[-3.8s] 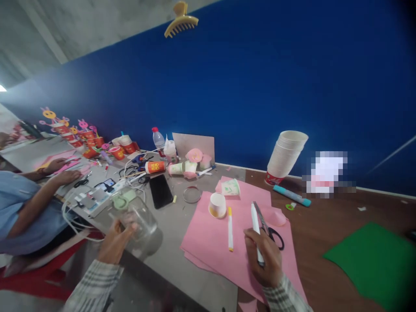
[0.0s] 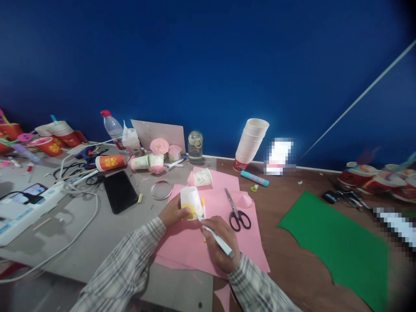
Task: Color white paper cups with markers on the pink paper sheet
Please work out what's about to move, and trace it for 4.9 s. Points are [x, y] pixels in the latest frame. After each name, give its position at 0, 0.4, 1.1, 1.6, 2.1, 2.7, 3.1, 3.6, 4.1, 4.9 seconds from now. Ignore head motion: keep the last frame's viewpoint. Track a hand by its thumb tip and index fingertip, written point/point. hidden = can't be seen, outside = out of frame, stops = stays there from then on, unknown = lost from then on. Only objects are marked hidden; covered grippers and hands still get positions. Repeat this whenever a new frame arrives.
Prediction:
white paper cup with yellow coloring: [191, 203] [190, 202] [190, 202] [190, 202] [190, 202] [190, 201] [189, 201] [202, 207] [219, 207] [214, 208]
white marker with gray cap: [216, 237] [216, 237] [223, 235] [221, 234] [221, 231] [225, 232] [222, 221] [222, 216] [234, 216] [229, 215]
left hand: [192, 210]/[194, 195] [191, 210]/[194, 195] [189, 208]/[192, 196] [189, 208]/[192, 196] [189, 210]/[193, 197] [188, 209]/[191, 197] [187, 208]/[191, 196] [193, 203]/[202, 201] [213, 235]/[220, 202] [214, 230]/[214, 204]
right hand: [207, 232]/[201, 224] [207, 232]/[201, 225] [212, 227]/[206, 220] [211, 227]/[204, 221] [211, 227]/[205, 219] [215, 226]/[209, 220] [213, 221]/[212, 207] [213, 220]/[215, 203] [224, 210]/[224, 202] [220, 219]/[222, 202]

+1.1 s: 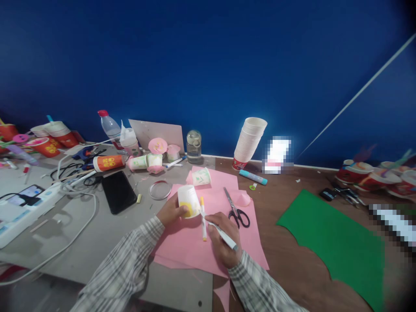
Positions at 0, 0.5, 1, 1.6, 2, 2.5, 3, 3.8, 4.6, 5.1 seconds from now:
white paper cup with yellow coloring: [188, 201] [188, 201] [188, 202] [188, 201] [188, 201] [202, 207] [219, 206] [213, 207] [201, 198] [197, 196]
white marker with gray cap: [222, 234] [220, 233] [220, 230] [224, 230] [221, 220] [221, 215] [232, 214] [227, 213] [230, 213] [231, 213]
left hand: [188, 207]/[191, 196] [188, 208]/[191, 196] [188, 209]/[191, 197] [187, 208]/[190, 196] [185, 207]/[189, 195] [192, 202]/[200, 200] [211, 234]/[218, 201] [213, 229]/[213, 203] [203, 213]/[200, 195] [198, 210]/[194, 192]
right hand: [211, 226]/[205, 219] [209, 226]/[203, 220] [210, 225]/[204, 218] [214, 225]/[207, 219] [212, 220]/[211, 206] [212, 219]/[214, 202] [223, 209]/[223, 201] [218, 218]/[221, 201] [222, 213]/[225, 198] [222, 213]/[225, 199]

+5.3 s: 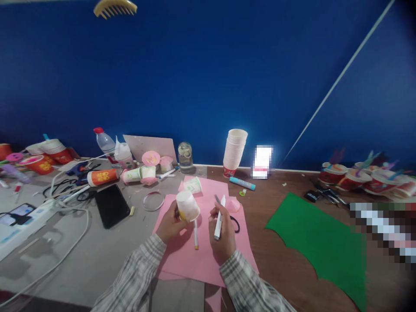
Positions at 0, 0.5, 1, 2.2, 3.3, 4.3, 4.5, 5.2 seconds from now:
white paper cup with yellow coloring: [188, 206] [190, 208] [190, 208] [190, 208] [190, 208] [190, 208] [186, 205] [177, 206]
white marker with gray cap: [220, 218] [219, 219] [210, 240] [219, 220] [210, 225] [213, 213] [206, 216] [206, 216]
left hand: [189, 221]/[187, 202] [176, 216]/[175, 195] [173, 218]/[180, 210] [172, 216]/[173, 211] [189, 222]/[189, 219] [194, 221]/[186, 198] [187, 210]/[183, 197] [165, 203]/[178, 196]
right hand: [212, 219]/[215, 205] [212, 220]/[215, 205] [204, 240]/[201, 226] [220, 216]/[215, 220] [211, 223]/[206, 221] [206, 222]/[207, 206] [200, 232]/[205, 208] [216, 213]/[212, 206]

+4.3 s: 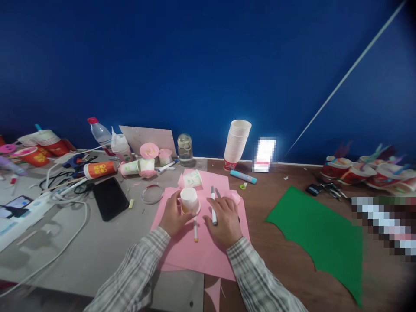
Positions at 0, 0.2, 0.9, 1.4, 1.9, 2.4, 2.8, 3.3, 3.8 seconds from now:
white paper cup with yellow coloring: [190, 201] [185, 198] [176, 200] [177, 200] [176, 201] [183, 210] stops
left hand: [194, 214]/[185, 191] [186, 203]/[183, 191] [163, 196]/[177, 189] [172, 200]/[178, 190] [173, 201]/[176, 189] [179, 214]/[184, 196] [179, 214]/[183, 197] [181, 215]/[184, 198] [181, 219]/[184, 196]
right hand: [205, 215]/[207, 199] [199, 224]/[204, 201] [217, 206]/[212, 200] [219, 216]/[220, 210] [206, 212]/[205, 206] [197, 218]/[193, 214] [196, 220]/[193, 214] [205, 206]/[200, 200] [183, 173]/[181, 170]

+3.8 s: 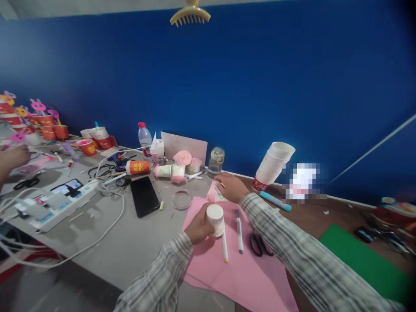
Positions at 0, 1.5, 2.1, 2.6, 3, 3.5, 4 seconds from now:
white paper cup with yellow coloring: [215, 220] [211, 208] [213, 213] stops
white marker with gray cap: [239, 235] [230, 218] [227, 224] [227, 219] stops
green-patterned paper cup with pink trim: [218, 192] [218, 192] [218, 192] [218, 192] [227, 190] [245, 179] [245, 179]
left hand: [213, 231]/[218, 207] [211, 213]/[207, 197] [185, 187]/[187, 185] [195, 199]/[199, 192] [207, 187]/[214, 183] [221, 196]/[225, 187] [218, 188]/[219, 178]
right hand: [217, 184]/[214, 180] [226, 235]/[221, 222] [220, 229]/[221, 219] [216, 235]/[221, 213] stops

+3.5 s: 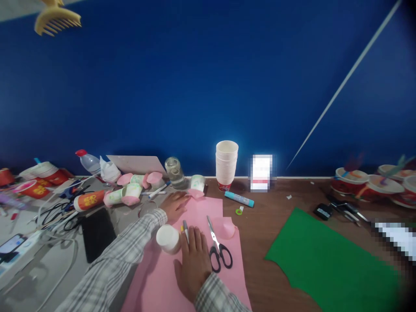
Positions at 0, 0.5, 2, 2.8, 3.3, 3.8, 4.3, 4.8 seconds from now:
white paper cup with yellow coloring: [168, 239] [168, 239] [168, 239] [168, 239] [168, 239] [168, 239] [169, 238] [176, 234]
white marker with green cap: hidden hidden [184, 276] [176, 297] outside [215, 248] [198, 248] [192, 248]
left hand: [185, 210]/[189, 198] [182, 201]/[183, 188] [154, 280]/[161, 276] outside outside unknown
right hand: [174, 261]/[180, 230] [175, 261]/[181, 231] [163, 292]/[158, 265] [159, 296]/outside outside [223, 234]/[210, 234] [187, 246]/[188, 230] [185, 250]/[182, 232]

